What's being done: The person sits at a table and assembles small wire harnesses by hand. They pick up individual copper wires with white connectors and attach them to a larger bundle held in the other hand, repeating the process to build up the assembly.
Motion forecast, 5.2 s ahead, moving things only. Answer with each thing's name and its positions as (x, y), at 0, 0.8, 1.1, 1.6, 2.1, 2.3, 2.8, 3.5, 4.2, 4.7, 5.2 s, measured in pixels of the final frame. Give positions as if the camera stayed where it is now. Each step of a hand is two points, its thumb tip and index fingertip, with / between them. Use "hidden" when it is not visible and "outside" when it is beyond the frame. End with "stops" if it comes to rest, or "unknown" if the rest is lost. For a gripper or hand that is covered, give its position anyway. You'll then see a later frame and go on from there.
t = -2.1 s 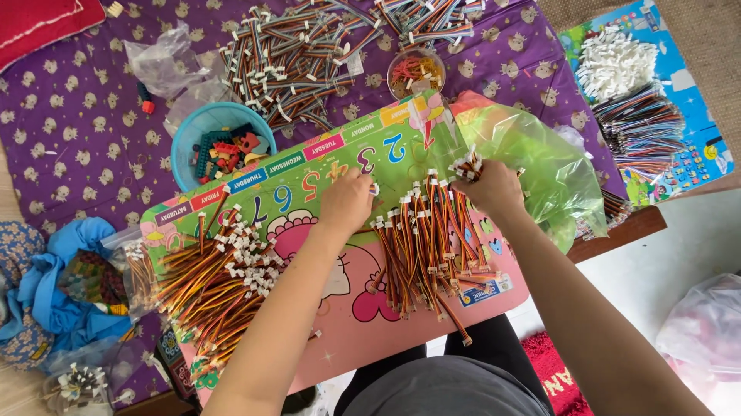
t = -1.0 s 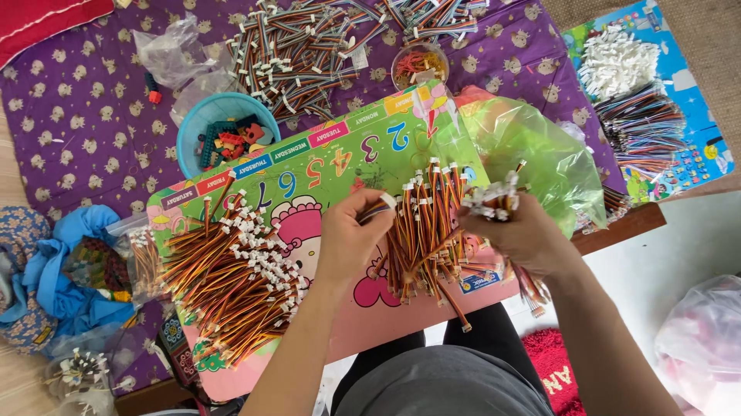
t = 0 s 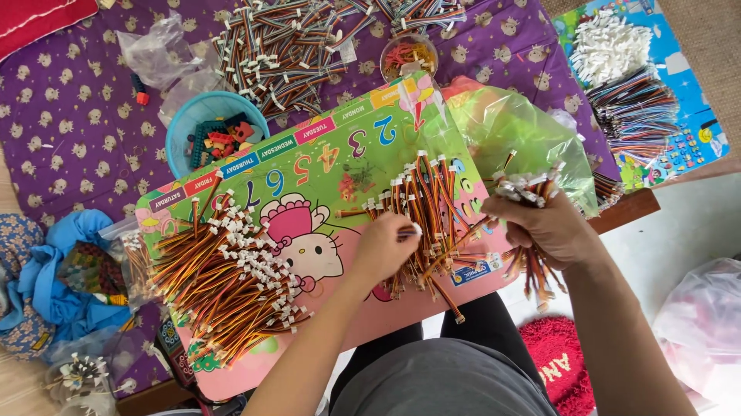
bundle of orange wires with white connectors: (531, 217) (448, 269) (450, 269) (438, 266) (473, 253) (479, 255) (477, 254) (467, 263) (489, 203) (462, 134) (473, 139)
short multicolored cable with white connector: (409, 231) (382, 263) (383, 261) (368, 277) (413, 273) (422, 266) (420, 282) (423, 227) (330, 180) (335, 149) (350, 183)
left hand: (413, 240)/(413, 238) (402, 266)/(404, 251) (406, 263)/(408, 248) (384, 281)/(388, 263) (423, 273)/(431, 255) (434, 266)/(439, 247) (426, 285)/(429, 259) (437, 243)/(418, 213) (348, 182)/(342, 179) (337, 156)/(333, 153) (363, 190)/(360, 176)
right hand: (491, 208)/(493, 207) (419, 262)/(415, 254) (421, 263)/(416, 251) (392, 271)/(403, 260) (426, 262)/(429, 255) (434, 258)/(440, 253) (440, 273)/(447, 273) (443, 234)/(446, 235) (460, 184)/(466, 196) (449, 154)/(454, 158) (452, 166)/(459, 165)

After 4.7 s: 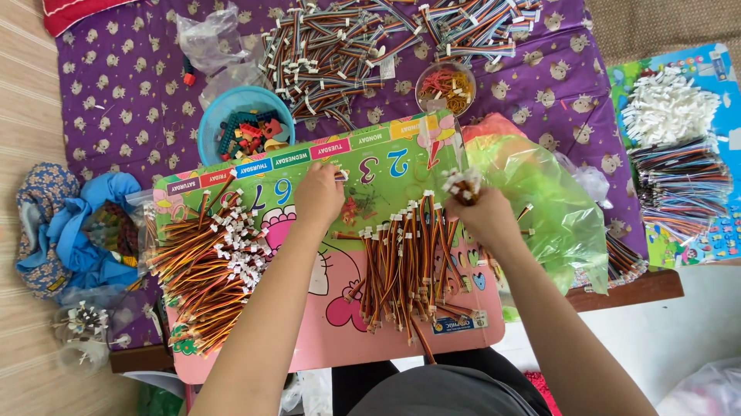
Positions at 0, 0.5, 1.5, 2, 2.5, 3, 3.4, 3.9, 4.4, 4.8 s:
bundle of orange wires with white connectors: (465, 191) (465, 208) (431, 286) (426, 280) (505, 206) (451, 187) (495, 211) (434, 282) (432, 301) (426, 295)
short multicolored cable with white connector: (339, 176) (335, 223) (357, 302) (366, 272) (323, 172) (320, 185) (311, 237) (364, 293) (355, 309) (360, 301)
left hand: (339, 184)/(337, 179) (346, 233)/(348, 217) (383, 319)/(382, 279) (381, 269)/(382, 250) (336, 179)/(327, 177) (329, 193)/(329, 187) (336, 240)/(338, 227) (376, 296)/(379, 277) (380, 307)/(380, 284) (373, 305)/(376, 283)
right hand: (447, 208)/(453, 212) (437, 230)/(446, 230) (383, 285)/(388, 281) (389, 268)/(395, 274) (467, 190)/(480, 194) (432, 208)/(448, 199) (454, 218)/(468, 216) (381, 281)/(386, 272) (386, 296)/(392, 296) (370, 296)/(378, 292)

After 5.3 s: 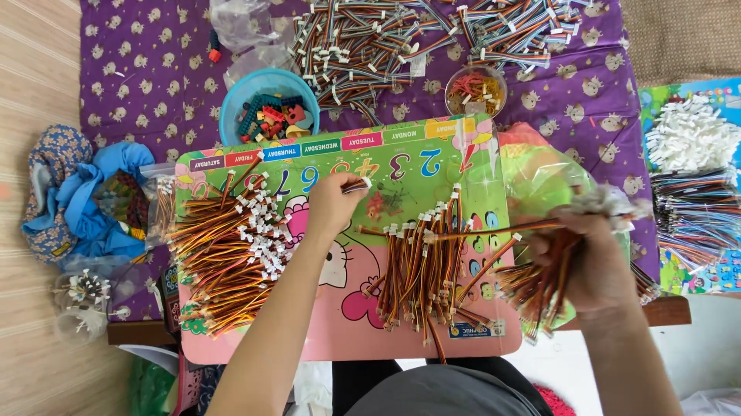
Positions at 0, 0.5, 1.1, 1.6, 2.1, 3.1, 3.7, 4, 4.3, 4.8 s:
bundle of orange wires with white connectors: (562, 254) (538, 222) (542, 259) (490, 298) (485, 297) (546, 202) (475, 180) (499, 216) (453, 246) (459, 257)
short multicolored cable with white connector: (358, 185) (378, 163) (362, 234) (406, 299) (399, 303) (373, 181) (372, 186) (366, 191) (383, 232) (388, 258)
left hand: (366, 191)/(366, 184) (375, 169)/(374, 165) (388, 246)/(389, 234) (415, 300)/(431, 282) (425, 342)/(427, 279) (380, 190)/(372, 185) (372, 195)/(368, 193) (381, 202)/(383, 196) (401, 234)/(406, 226) (407, 257)/(415, 241)
right hand: (560, 220)/(556, 222) (510, 234)/(527, 244) (492, 267)/(502, 263) (433, 297)/(439, 278) (436, 286)/(433, 280) (516, 177)/(529, 183) (458, 199)/(467, 197) (454, 218)/(465, 216) (410, 238)/(417, 239) (416, 249)/(418, 247)

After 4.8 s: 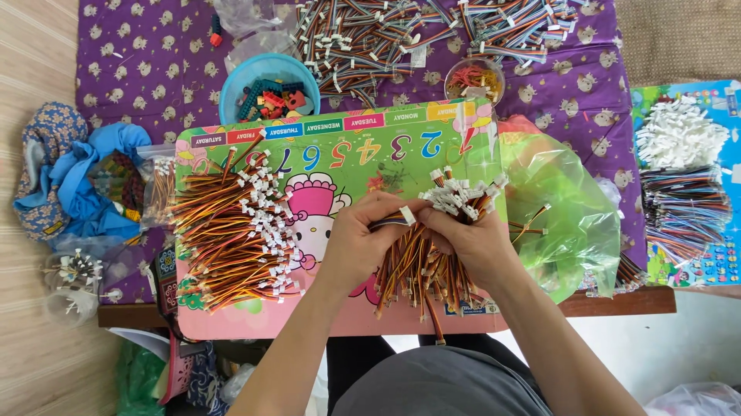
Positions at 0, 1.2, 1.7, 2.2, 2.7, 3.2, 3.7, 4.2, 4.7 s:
bundle of orange wires with white connectors: (461, 222) (457, 237) (462, 234) (456, 240) (525, 167) (457, 154) (498, 186) (447, 223) (452, 230)
short multicolored cable with white connector: (394, 218) (390, 234) (392, 235) (400, 235) (383, 170) (376, 177) (370, 179) (394, 215) (387, 231)
left hand: (411, 218)/(420, 202) (403, 231)/(413, 216) (415, 263)/(416, 216) (418, 241)/(417, 225) (376, 171)/(383, 167) (362, 175)/(375, 168) (363, 182)/(364, 181) (403, 213)/(416, 202) (398, 235)/(406, 222)
right hand: (420, 214)/(421, 212) (417, 231)/(426, 230) (420, 230)/(426, 228) (414, 231)/(436, 251) (498, 136)/(515, 150) (447, 178)/(455, 164) (462, 176)/(471, 172) (414, 206)/(420, 209) (414, 230)/(421, 217)

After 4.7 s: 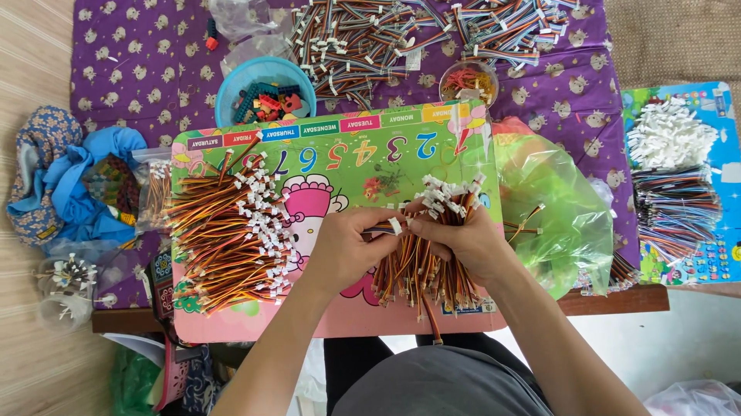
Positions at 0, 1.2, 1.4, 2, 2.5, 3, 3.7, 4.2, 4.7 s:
bundle of orange wires with white connectors: (447, 226) (445, 249) (476, 236) (483, 191) (471, 177) (475, 207) (454, 223) (446, 224) (453, 232)
short multicolored cable with white connector: (383, 228) (398, 241) (367, 215) (386, 191) (389, 190) (391, 183) (391, 209) (386, 218) (387, 226)
left hand: (394, 232)/(402, 218) (415, 245)/(416, 227) (388, 225)/(378, 209) (376, 200)/(375, 195) (384, 194)/(384, 189) (403, 193)/(407, 196) (406, 220)/(412, 206) (405, 232)/(411, 210) (397, 225)/(410, 213)
right hand: (409, 226)/(416, 214) (414, 239)/(425, 239) (451, 209)/(462, 207) (451, 182)/(465, 188) (455, 191)/(463, 193) (437, 205)/(440, 199) (417, 214)/(424, 218) (416, 232)/(420, 221) (412, 223)/(414, 227)

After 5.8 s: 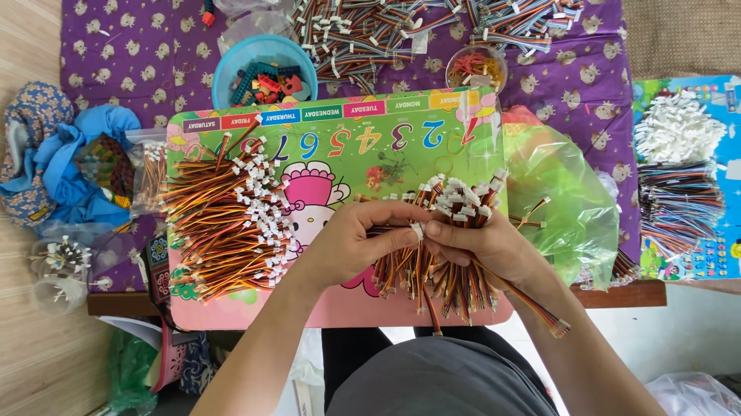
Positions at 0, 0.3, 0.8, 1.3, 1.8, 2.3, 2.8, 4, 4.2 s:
bundle of orange wires with white connectors: (465, 231) (467, 232) (502, 222) (484, 180) (457, 189) (475, 208) (476, 217) stops
short multicolored cable with white connector: (402, 231) (403, 234) (375, 209) (407, 179) (397, 173) (412, 191) (413, 213) (405, 217) (406, 216)
left hand: (418, 235)/(431, 211) (422, 239)/(433, 217) (395, 222)/(384, 191) (396, 179)/(405, 178) (389, 174)/(394, 171) (416, 201)/(420, 193) (428, 216)/(435, 195) (419, 219)/(433, 200) (422, 219)/(430, 200)
right hand: (425, 228)/(424, 233) (423, 236)/(426, 237) (494, 186)/(493, 191) (463, 188)/(469, 189) (435, 194)/(443, 197) (442, 199)/(447, 198) (436, 204)/(444, 204) (437, 217)/(434, 215) (427, 219)/(424, 216)

